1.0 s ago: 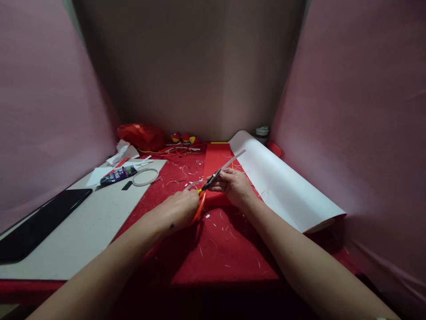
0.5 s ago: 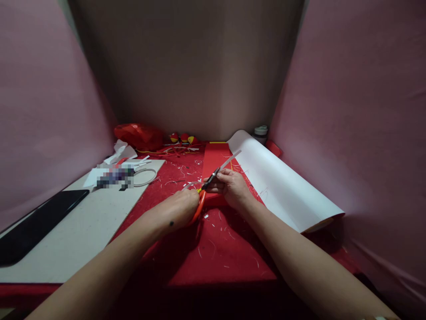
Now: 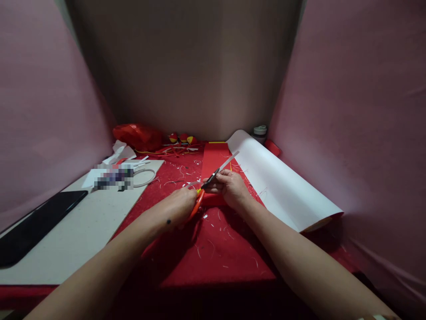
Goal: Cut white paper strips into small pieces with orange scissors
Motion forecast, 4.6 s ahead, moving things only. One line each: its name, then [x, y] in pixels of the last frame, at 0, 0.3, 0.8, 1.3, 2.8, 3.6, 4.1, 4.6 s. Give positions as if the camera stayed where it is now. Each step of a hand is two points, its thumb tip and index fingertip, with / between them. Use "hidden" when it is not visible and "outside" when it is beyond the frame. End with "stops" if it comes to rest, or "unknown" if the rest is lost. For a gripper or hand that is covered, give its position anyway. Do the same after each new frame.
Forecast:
orange-handled scissors: [193, 176] [188, 166] [201, 166] [200, 169] [200, 183] [198, 187] stops
long white paper strip: [217, 172] [215, 175] [213, 177] [211, 178] [211, 177] [197, 180] [195, 179] [192, 180]
right hand: [214, 176]/[216, 175] [215, 177]/[216, 177] [218, 173]/[219, 172] [220, 171]/[220, 170] [222, 169]/[223, 169] [221, 170]/[222, 171] [216, 173]/[219, 173] [217, 172]/[219, 173]

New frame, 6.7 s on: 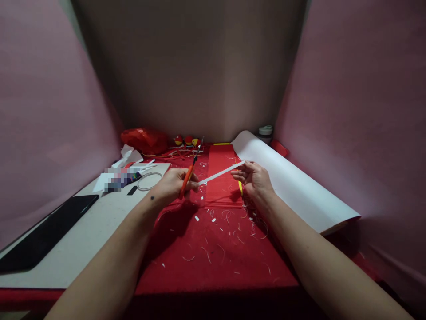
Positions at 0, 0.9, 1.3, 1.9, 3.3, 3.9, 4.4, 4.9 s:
orange-handled scissors: [192, 165] [196, 169] [191, 166] [204, 188] [205, 191] [204, 192] [205, 191] [201, 184]
long white paper strip: [210, 179] [212, 180] [212, 181] [222, 175] [225, 174] [224, 176] [224, 176] [219, 177]
left hand: [199, 186]/[198, 185] [203, 187]/[202, 182] [191, 182]/[190, 182] [203, 198]/[196, 198] [202, 207]/[202, 207] stops
right hand: [244, 162]/[245, 163] [221, 178]/[221, 179] [224, 175]/[226, 176] [222, 177]/[225, 177] [225, 174]/[228, 174] [223, 177]/[227, 175] stops

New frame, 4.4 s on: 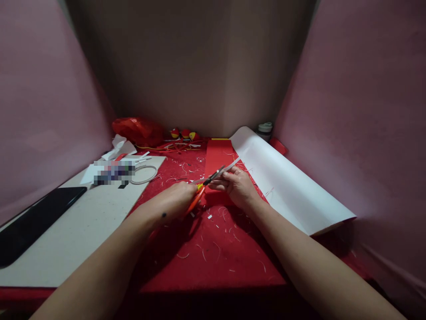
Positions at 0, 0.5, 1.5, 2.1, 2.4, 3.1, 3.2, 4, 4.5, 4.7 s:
orange-handled scissors: [202, 188] [198, 180] [189, 164] [176, 161] [175, 159] [178, 160] [178, 160] [176, 160] [170, 162] [169, 161]
long white paper strip: [222, 172] [217, 173] [213, 174] [212, 169] [214, 167] [214, 169] [214, 169] [215, 167] [228, 162] [230, 162]
right hand: [221, 173]/[227, 172] [221, 173]/[224, 173] [226, 170]/[226, 170] [237, 163]/[238, 163] [238, 163]/[239, 163] [239, 162]/[241, 163] [239, 162]/[241, 163] [242, 158]/[246, 159] [250, 155]/[251, 155] [252, 154]/[251, 154]

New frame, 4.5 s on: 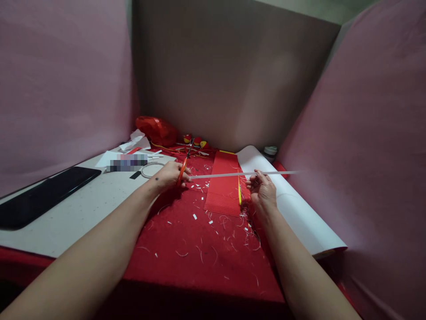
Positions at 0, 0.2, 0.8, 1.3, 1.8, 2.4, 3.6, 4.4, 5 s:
orange-handled scissors: [184, 164] [184, 162] [179, 162] [181, 160] [186, 162] [189, 160] [199, 170] [209, 178] [218, 185]
long white paper strip: [236, 174] [238, 174] [238, 174] [227, 172] [228, 174] [254, 168] [187, 237] [184, 237] [226, 186]
left hand: [191, 179]/[191, 174] [190, 178]/[190, 173] [190, 174]/[189, 168] [193, 173]/[191, 168] [199, 174]/[197, 169] [204, 171]/[202, 168] [204, 188]/[205, 186] [216, 193]/[211, 196] [215, 194]/[209, 196]
right hand: [258, 172]/[257, 172] [259, 171]/[257, 171] [258, 173]/[257, 173] [247, 176]/[244, 178] [233, 182]/[229, 180] [231, 170]/[226, 173] [233, 187]/[230, 187] [234, 186]/[237, 187] [240, 186]/[244, 186]

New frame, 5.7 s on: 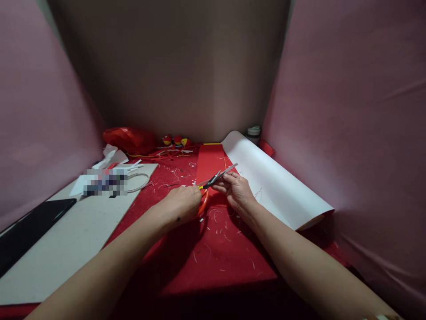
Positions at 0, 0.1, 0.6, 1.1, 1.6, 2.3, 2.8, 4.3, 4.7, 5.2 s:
orange-handled scissors: [204, 188] [204, 189] [204, 190] [206, 171] [206, 175] [204, 187] [203, 189] [192, 168] stops
long white paper strip: [216, 178] [216, 178] [217, 178] [215, 179] [212, 181] [213, 181] [213, 181] [200, 183] stops
left hand: [203, 202]/[197, 200] [203, 202]/[197, 199] [201, 205]/[197, 204] [204, 182]/[201, 181] [202, 186]/[200, 187] [203, 198]/[195, 199] [202, 200]/[196, 199] [190, 182]/[190, 182] [197, 187]/[197, 185] [191, 182]/[187, 181]

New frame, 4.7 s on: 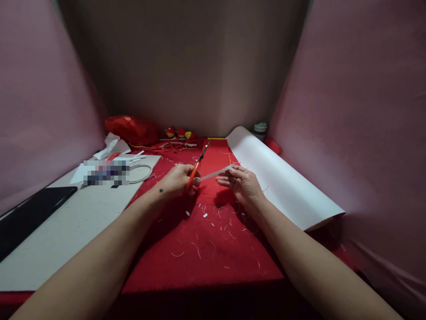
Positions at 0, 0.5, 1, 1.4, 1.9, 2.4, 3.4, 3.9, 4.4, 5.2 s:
orange-handled scissors: [196, 166] [196, 163] [207, 179] [206, 180] [206, 182] [197, 162] [196, 168] [189, 164] [192, 164] [188, 162]
long white paper strip: [205, 178] [203, 175] [150, 202] [149, 202] [150, 203] [203, 178] [207, 179] [209, 175] [212, 176] [212, 173]
left hand: [202, 181]/[201, 179] [196, 176]/[192, 175] [203, 191]/[198, 188] [201, 190]/[197, 190] [204, 189]/[198, 191] [195, 176]/[193, 175] [203, 184]/[202, 177] [194, 180]/[195, 175] [196, 180]/[197, 174] [192, 179]/[193, 173]

